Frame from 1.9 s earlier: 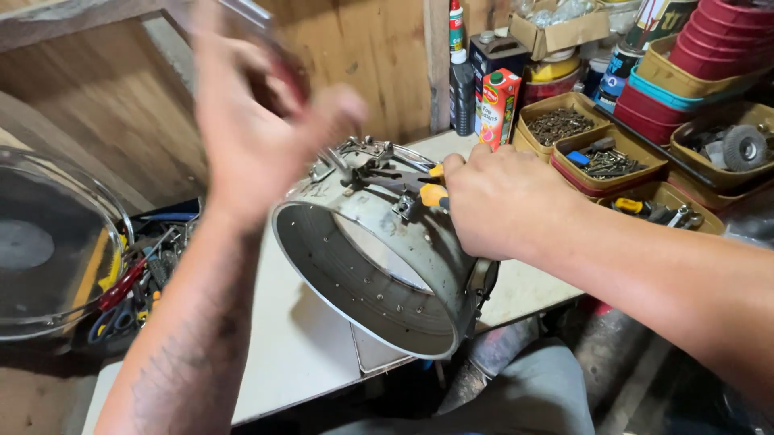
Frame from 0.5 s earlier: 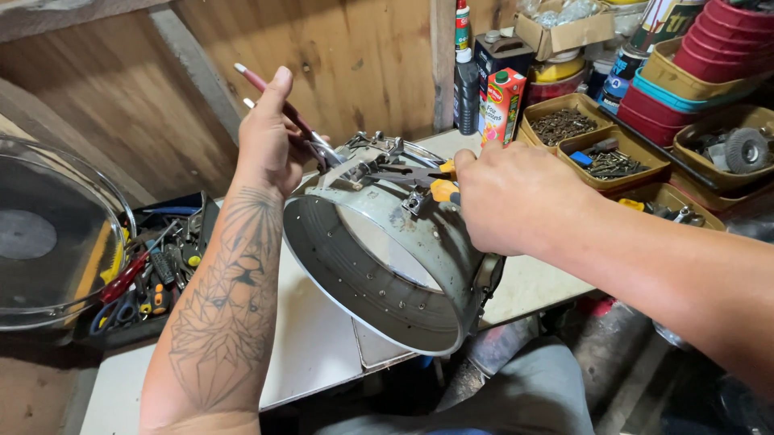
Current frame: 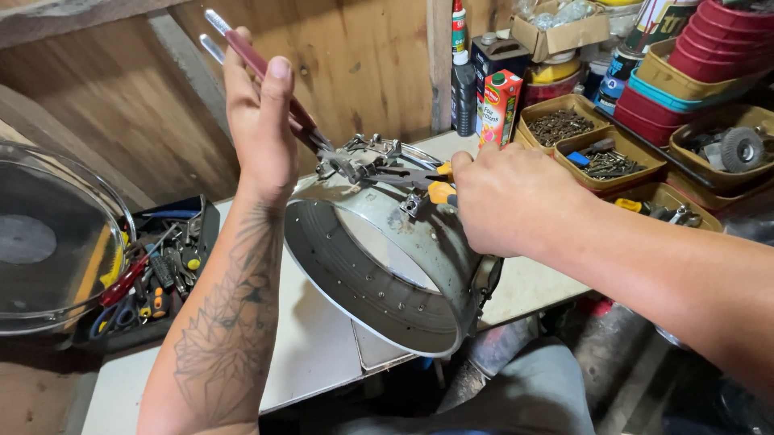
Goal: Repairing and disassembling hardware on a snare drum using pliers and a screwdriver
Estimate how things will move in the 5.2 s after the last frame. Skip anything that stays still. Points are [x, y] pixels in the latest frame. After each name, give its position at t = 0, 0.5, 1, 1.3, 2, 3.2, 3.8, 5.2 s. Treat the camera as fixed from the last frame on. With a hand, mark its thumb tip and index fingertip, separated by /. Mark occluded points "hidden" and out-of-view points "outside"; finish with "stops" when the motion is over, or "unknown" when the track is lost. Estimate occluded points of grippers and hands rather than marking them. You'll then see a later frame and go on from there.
red-handled pliers: [294, 109] [280, 115] [290, 117] [298, 121] [442, 224] [297, 120] [292, 111] [281, 116]
left hand: [275, 65]/[243, 34] [238, 88]/[254, 45] [248, 79]/[271, 72] [291, 72]/[282, 78] [444, 204]/[411, 191] [249, 61]/[287, 77] [312, 94]/[276, 65] [234, 77]/[251, 74]
right hand: [485, 201]/[475, 181] [487, 200]/[477, 180] [484, 200]/[474, 181] [485, 200]/[473, 181] [451, 197]/[473, 183] [481, 201]/[472, 180] [481, 200]/[472, 180] [487, 202]/[476, 182]

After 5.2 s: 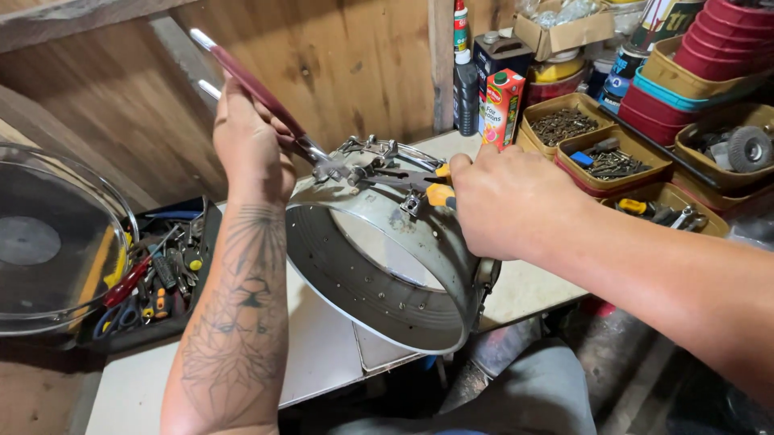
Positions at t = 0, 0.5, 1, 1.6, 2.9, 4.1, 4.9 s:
red-handled pliers: [278, 116] [297, 125] [309, 89] [379, 102] [297, 115] [310, 117] [285, 289]
left hand: [230, 77]/[248, 75] [291, 73]/[284, 81] [337, 91]/[301, 43] [415, 134]/[361, 35] [241, 72]/[283, 83] [361, 148]/[337, 133] [305, 295]/[292, 288]

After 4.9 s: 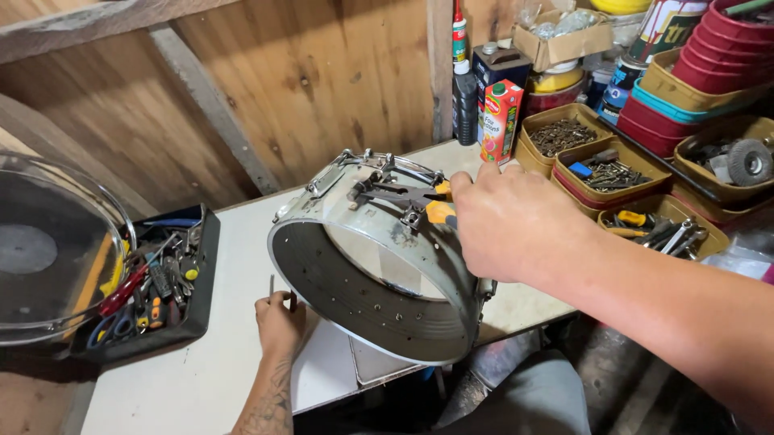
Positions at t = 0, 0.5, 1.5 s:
red-handled pliers: [283, 301] [283, 346] hidden
yellow-handled pliers: [434, 202] [437, 207] [421, 228]
left hand: [303, 306]/[290, 300] [340, 250]/[306, 226] [342, 232]/[342, 193]
right hand: [480, 220]/[480, 200] [484, 224]/[478, 203] [424, 280]/[441, 247]

